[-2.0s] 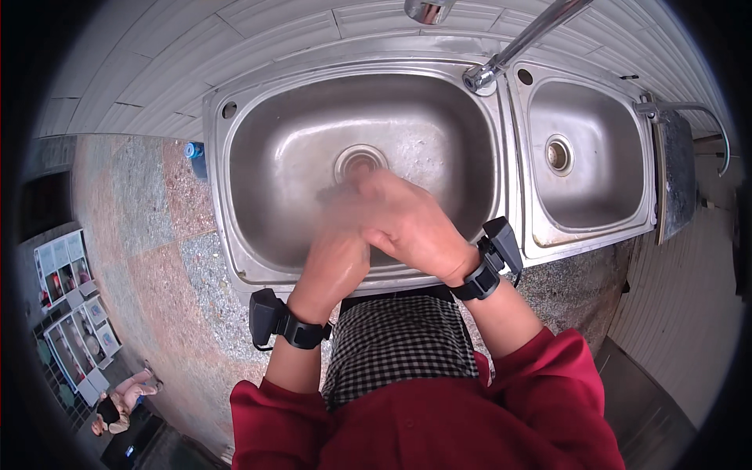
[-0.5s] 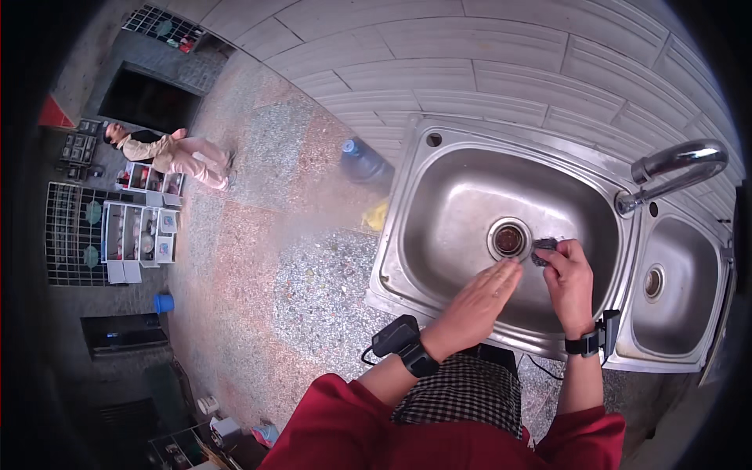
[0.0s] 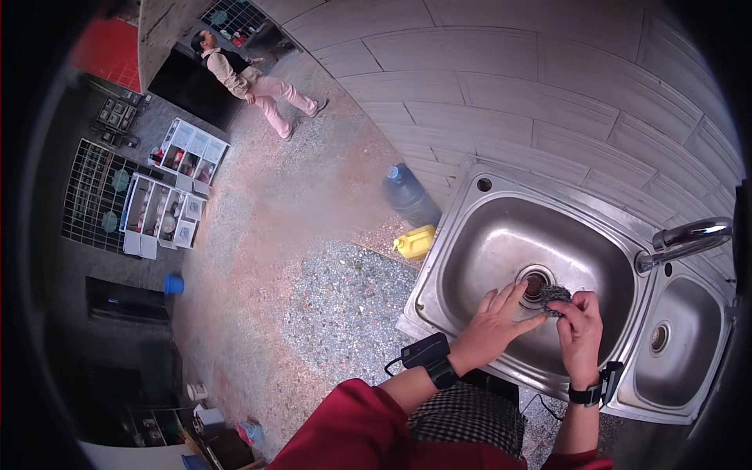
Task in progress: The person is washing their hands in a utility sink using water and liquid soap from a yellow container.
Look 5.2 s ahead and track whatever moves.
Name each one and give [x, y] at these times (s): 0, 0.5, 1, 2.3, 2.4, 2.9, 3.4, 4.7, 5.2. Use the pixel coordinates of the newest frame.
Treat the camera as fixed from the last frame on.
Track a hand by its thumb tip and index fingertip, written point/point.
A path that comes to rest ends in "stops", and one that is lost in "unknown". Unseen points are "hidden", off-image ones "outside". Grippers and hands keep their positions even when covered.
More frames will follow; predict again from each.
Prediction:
steel wool scrubber: [555, 300] [583, 310] [604, 311] [674, 278] [666, 257] [660, 245] stops
left hand: [510, 324]/[547, 313] [526, 321]/[535, 306] [546, 285]/[553, 280] [530, 310]/[530, 292] [530, 310]/[531, 297] [555, 317]/[557, 288] [535, 328]/[549, 282] [517, 333]/[547, 285] [539, 328]/[540, 277]
right hand: [563, 321]/[556, 309] [576, 320]/[575, 301] [601, 320]/[601, 306] [667, 279]/[674, 270] [663, 260]/[671, 250] [569, 327]/[576, 310] [552, 326]/[557, 328] [543, 331]/[548, 329] [564, 335]/[568, 329]

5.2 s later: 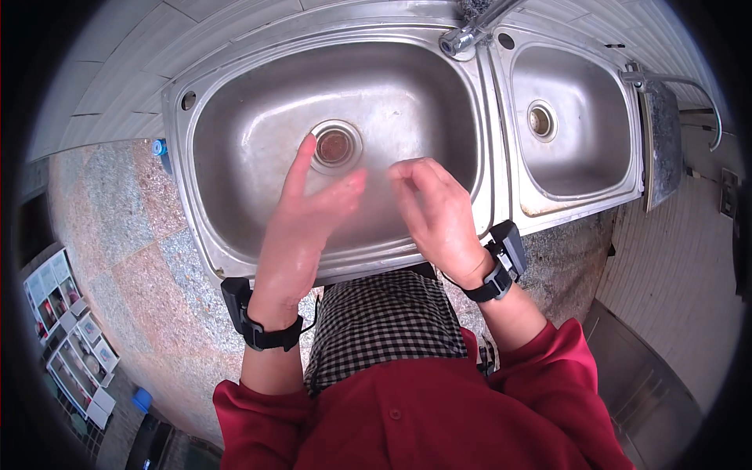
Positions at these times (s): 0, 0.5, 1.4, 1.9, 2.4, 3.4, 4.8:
left hand: [343, 210]/[312, 144] [345, 232]/[322, 147] [328, 223]/[302, 160] [333, 248]/[290, 161] [308, 273]/[272, 176] [281, 268]/[230, 184] [291, 264]/[223, 199]
right hand: [392, 192]/[392, 183] [356, 208]/[356, 203] [365, 223]/[354, 209] [365, 230]/[361, 217] [345, 243]/[348, 238] [320, 247]/[314, 232] [310, 268]/[323, 269]

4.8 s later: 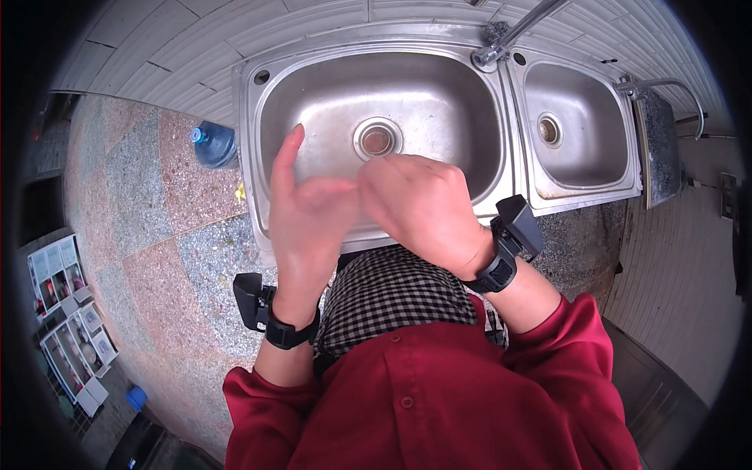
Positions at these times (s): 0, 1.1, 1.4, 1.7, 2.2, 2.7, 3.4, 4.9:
left hand: [350, 194]/[300, 138] [300, 166]/[282, 127] [316, 161]/[296, 123] [319, 166]/[303, 125] [314, 162]/[305, 123] [298, 156]/[295, 122] [300, 150]/[298, 119] [311, 155]/[302, 130]
right hand: [369, 192]/[382, 189] [343, 193]/[342, 187] [333, 186]/[327, 204] [343, 190]/[333, 204] [338, 192]/[331, 204] [328, 187]/[317, 195] [334, 174]/[321, 187] [334, 177]/[339, 163]

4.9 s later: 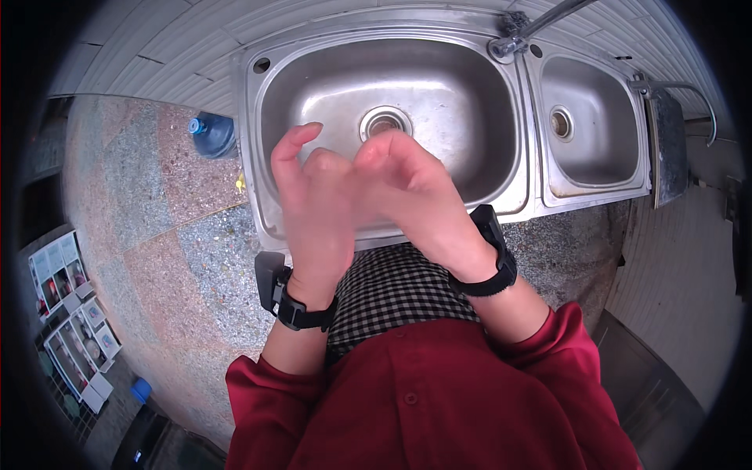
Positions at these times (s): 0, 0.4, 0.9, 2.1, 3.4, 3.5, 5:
left hand: [328, 157]/[315, 127] [327, 157]/[307, 133] [332, 156]/[318, 128] [371, 173]/[309, 135] [362, 164]/[306, 123] [363, 166]/[305, 124] [365, 188]/[305, 126]
right hand: [355, 182]/[360, 166] [357, 181]/[361, 165] [378, 189]/[378, 169] [412, 191]/[402, 180] [398, 210]/[409, 200] [398, 207]/[408, 198] [388, 187]/[394, 183]

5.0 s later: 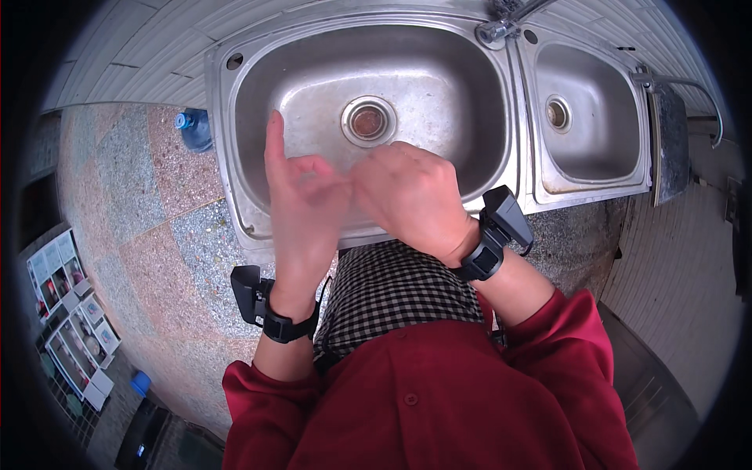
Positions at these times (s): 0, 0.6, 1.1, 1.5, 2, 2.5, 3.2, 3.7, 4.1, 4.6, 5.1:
left hand: [340, 186]/[276, 123] [323, 186]/[289, 126] [317, 183]/[283, 123] [332, 181]/[293, 123] [319, 177]/[295, 121] [331, 175]/[288, 122] [300, 181]/[290, 116] [316, 163]/[285, 112] [332, 171]/[295, 125] [324, 168]/[290, 123] [286, 166]/[302, 138]
right hand: [364, 186]/[370, 182] [351, 186]/[353, 176] [361, 190]/[366, 182] [352, 200]/[359, 190] [360, 185]/[363, 176] [361, 183]/[368, 176] [331, 204]/[340, 177] [360, 202]/[361, 185] [365, 201]/[374, 198] [365, 208]/[375, 204] [415, 182]/[404, 163]

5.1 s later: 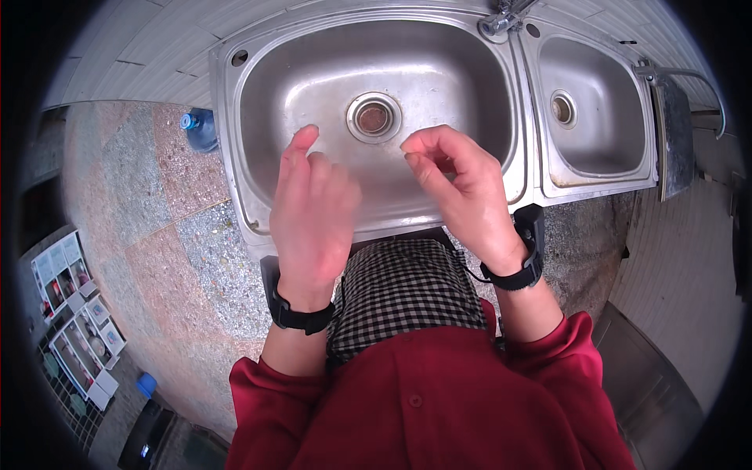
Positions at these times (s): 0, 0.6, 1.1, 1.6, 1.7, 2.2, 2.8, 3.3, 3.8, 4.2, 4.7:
left hand: [290, 156]/[307, 128] [293, 151]/[326, 185] [302, 165]/[328, 183] [333, 179]/[352, 187] [338, 180]/[359, 185] [334, 177]/[361, 172] [339, 185]/[357, 173] [344, 178]/[363, 167] [361, 190]/[352, 190] [366, 191]/[340, 207] [369, 195]/[337, 178]
right hand: [421, 173]/[410, 153] [352, 196]/[354, 187] [357, 194]/[358, 181] [376, 188]/[379, 184] [380, 186]/[384, 182] [406, 159]/[406, 152] [398, 156]/[407, 155] [389, 169]/[399, 163] [379, 190]/[386, 184] [380, 197]/[387, 190] [381, 188]/[387, 174]

